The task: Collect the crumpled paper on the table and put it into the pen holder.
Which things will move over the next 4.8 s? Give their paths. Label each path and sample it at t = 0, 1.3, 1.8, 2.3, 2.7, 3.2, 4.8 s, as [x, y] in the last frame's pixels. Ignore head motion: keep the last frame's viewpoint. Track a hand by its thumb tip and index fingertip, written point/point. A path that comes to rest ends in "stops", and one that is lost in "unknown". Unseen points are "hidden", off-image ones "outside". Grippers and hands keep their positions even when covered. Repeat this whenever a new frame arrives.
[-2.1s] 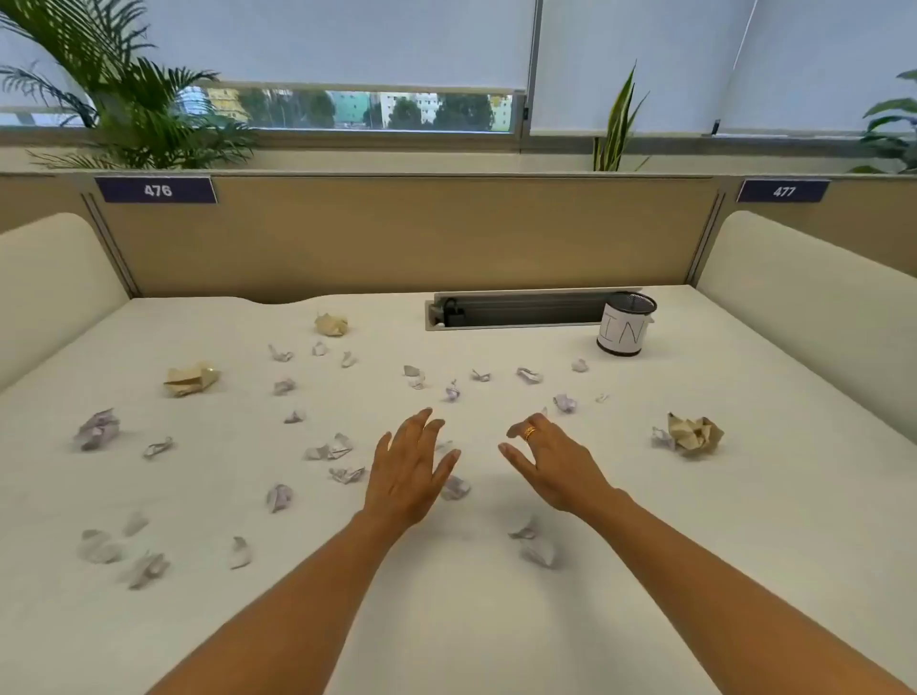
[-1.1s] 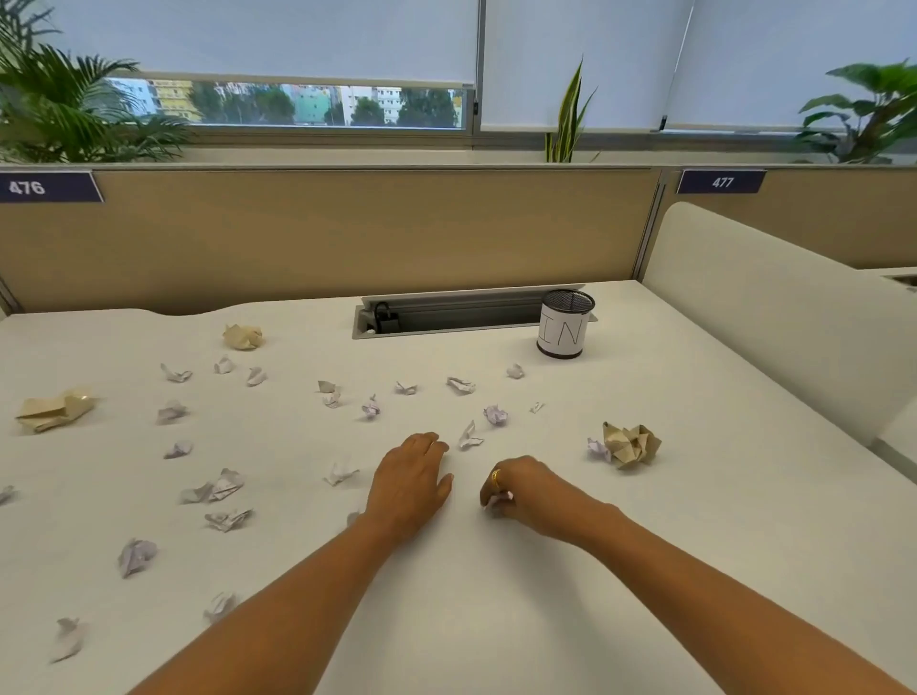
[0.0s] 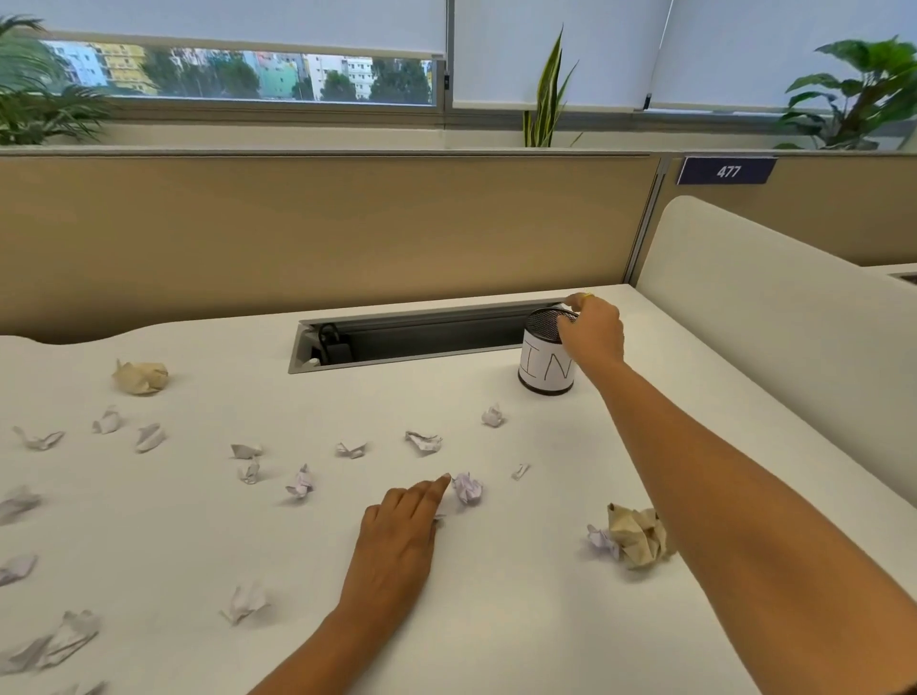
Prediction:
lilac crumpled paper ball: [467, 489] [472, 473] [547, 330] [547, 326] hidden hidden hidden
small white paper ball: [493, 417] [493, 417] [493, 417] [493, 417] [493, 417] [493, 417] [546, 325]
left hand: [430, 540]/[446, 486] [465, 470]/[481, 464] [545, 331]/[545, 324] [557, 314]/[551, 280] [501, 334]/[496, 317] [396, 417]/[394, 410] [415, 454]/[418, 420]
right hand: [568, 318]/[572, 301] [550, 439]/[549, 420] [546, 438]/[542, 421] [538, 434]/[538, 416] [540, 438]/[541, 422] [499, 439]/[513, 411] [553, 327]/[540, 317]

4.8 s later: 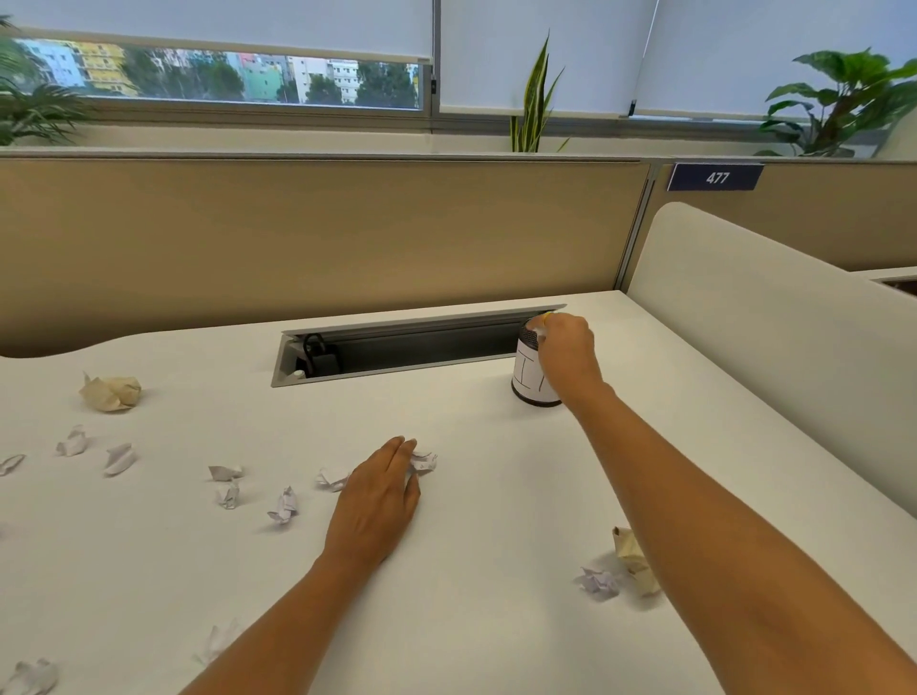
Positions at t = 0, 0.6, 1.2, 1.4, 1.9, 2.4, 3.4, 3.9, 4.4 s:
lilac crumpled paper: [599, 583] [599, 583] [555, 511] [542, 489] [509, 435] [545, 325] hidden hidden hidden
white crumpled paper: [424, 461] [424, 461] [424, 461] [424, 461] [435, 522] [431, 513] [511, 360] hidden hidden
left hand: [406, 472]/[409, 435] [410, 474]/[415, 443] [414, 516]/[419, 487] [414, 520]/[422, 492] [422, 533]/[420, 521] [419, 517]/[422, 511] [510, 356]/[505, 352] [538, 324]/[522, 317] [452, 453]/[451, 438]
right hand: [548, 337]/[534, 326] [528, 402]/[520, 388] [573, 592]/[552, 531] [540, 582]/[526, 554] [513, 426]/[520, 443] [550, 326]/[549, 322] [525, 451]/[529, 432] [523, 451]/[529, 434] [508, 462]/[512, 440]

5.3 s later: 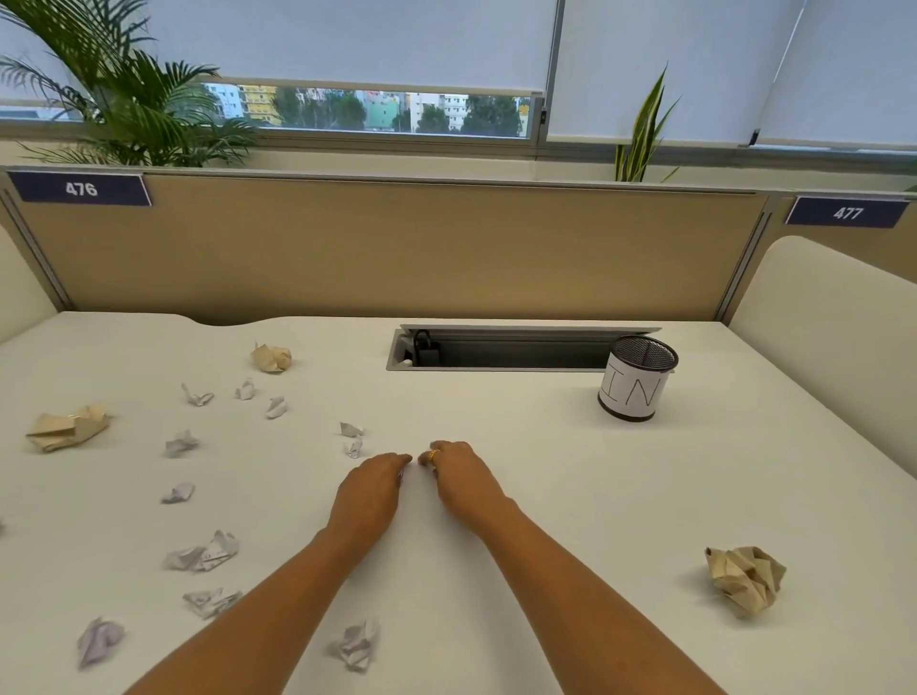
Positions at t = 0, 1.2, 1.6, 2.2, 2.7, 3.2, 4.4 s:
left hand: [394, 468]/[406, 446] [516, 465]/[533, 445] [525, 460]/[536, 445] [633, 362]/[625, 342] [612, 345]/[614, 338] [502, 430]/[507, 422] [355, 444]/[369, 425]
right hand: [442, 463]/[422, 452] [669, 357]/[658, 337] [676, 412]/[671, 388] [648, 463]/[630, 450] [644, 458]/[624, 450] [591, 468]/[582, 458] [355, 565]/[335, 564]

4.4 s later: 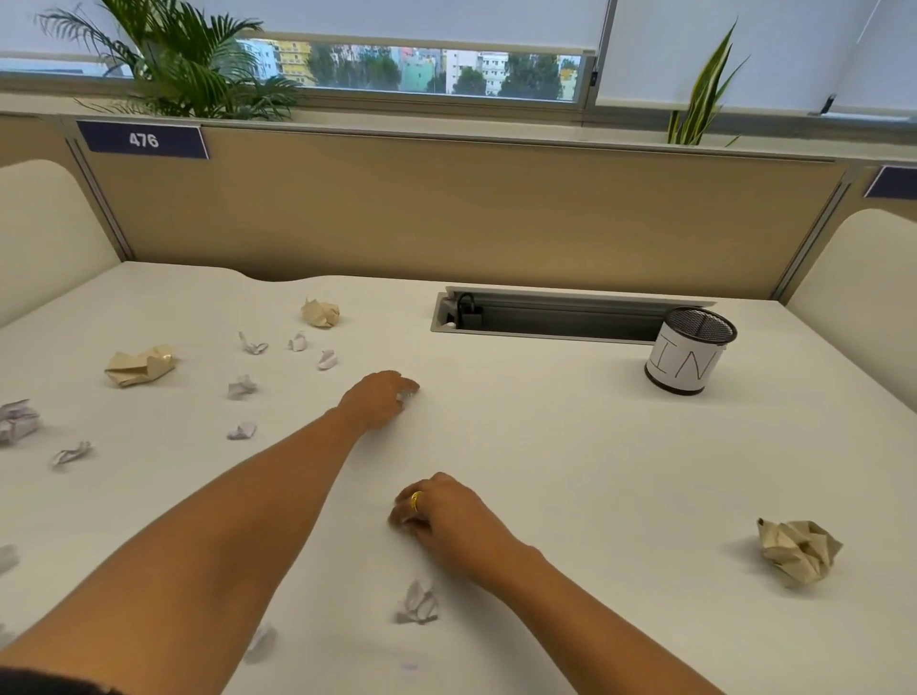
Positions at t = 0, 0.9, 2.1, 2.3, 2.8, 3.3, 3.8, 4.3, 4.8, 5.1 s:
white crumpled paper scrap: [404, 394] [549, 413] [639, 335] [673, 312] [697, 325] hidden hidden hidden hidden hidden
white crumpled paper: [417, 603] [417, 603] [417, 603] [417, 603] [417, 603] [417, 603] [417, 603] [417, 603] [429, 606] [437, 607]
white crumpled paper: [259, 642] [259, 642] [259, 642] [259, 642] [259, 642] [259, 642] [259, 642] [259, 642] [245, 637] [274, 620]
left hand: [402, 398]/[416, 381] [545, 403]/[548, 397] [636, 326]/[630, 325] [668, 301]/[662, 305] [718, 291]/[685, 303] [577, 384]/[572, 385] [435, 472]/[439, 455] [366, 530]/[386, 507] [272, 663]/[281, 604] [273, 622]/[293, 606]
right hand: [408, 507]/[387, 505] [597, 412]/[598, 415] [686, 408]/[682, 399] [668, 410]/[661, 403] [659, 410]/[654, 405] [645, 428]/[640, 420] [588, 479]/[586, 458] [416, 596]/[422, 543] [412, 609]/[384, 579] [423, 613]/[418, 594]

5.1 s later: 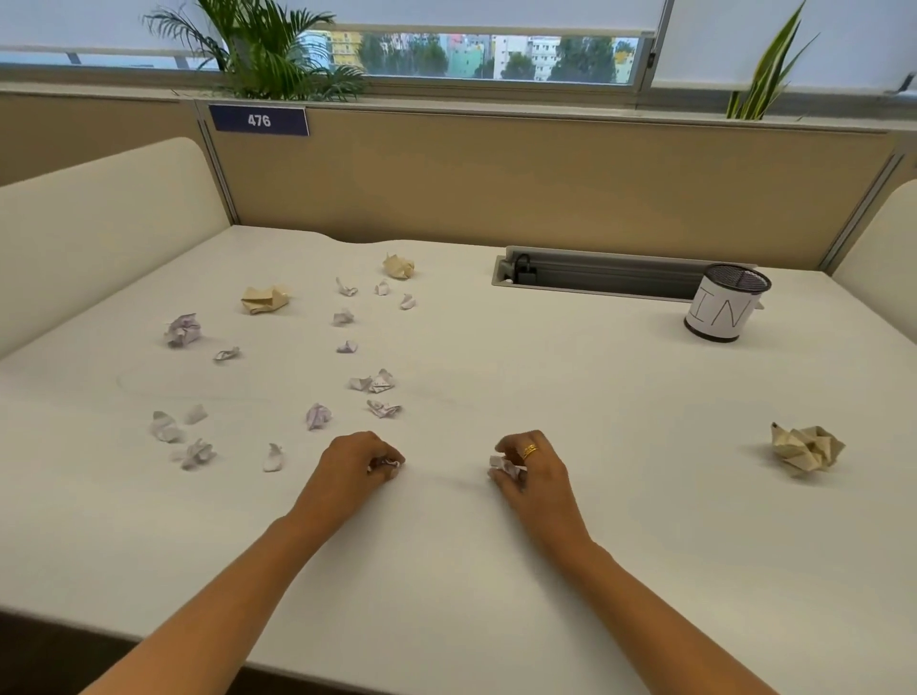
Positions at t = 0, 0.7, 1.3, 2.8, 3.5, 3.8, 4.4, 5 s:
white crumpled paper: [506, 467] [638, 392] [720, 296] hidden hidden hidden hidden hidden
white crumpled paper: [387, 464] [540, 397] [602, 348] hidden hidden hidden hidden hidden
white printed crumpled paper: [383, 408] [383, 408] [383, 408] [383, 408] [383, 408] [383, 408] [378, 406] [425, 409]
left hand: [387, 464]/[400, 457] [544, 399]/[543, 399] [602, 346]/[604, 344] [675, 336]/[667, 330] [545, 412]/[544, 385] [441, 450]/[439, 428] [349, 417]/[328, 378] [360, 381]/[382, 362]
right hand: [497, 466]/[493, 452] [632, 385]/[640, 385] [726, 288]/[725, 285] [700, 354]/[701, 350] [576, 387]/[586, 369] [486, 399]/[494, 379] [367, 412]/[367, 386] [424, 406]/[416, 409]

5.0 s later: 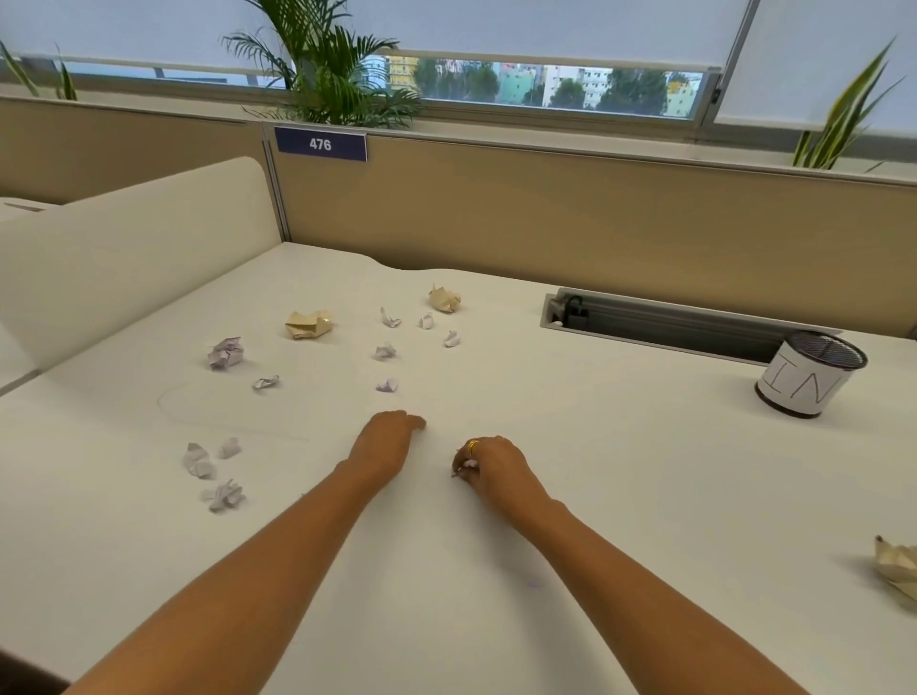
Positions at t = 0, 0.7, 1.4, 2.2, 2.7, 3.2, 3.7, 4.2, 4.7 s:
lilac crumpled paper: hidden [562, 439] [647, 408] [666, 405] [788, 322] hidden hidden hidden hidden
white printed crumpled paper: [466, 466] [620, 464] [827, 351] hidden hidden hidden hidden hidden hidden
left hand: [399, 428]/[423, 407] [564, 438]/[571, 420] [655, 411]/[647, 394] [677, 407]/[670, 389] [785, 331]/[795, 331] [833, 326]/[827, 302] [712, 426]/[707, 402] [664, 472]/[657, 439] [540, 468]/[543, 444]
right hand: [465, 462]/[456, 464] [625, 465]/[620, 461] [827, 348]/[827, 342] [828, 413]/[832, 398] [791, 433]/[809, 419] [790, 432]/[804, 419] [757, 430]/[771, 418] [713, 465]/[733, 441] [609, 471]/[626, 448]

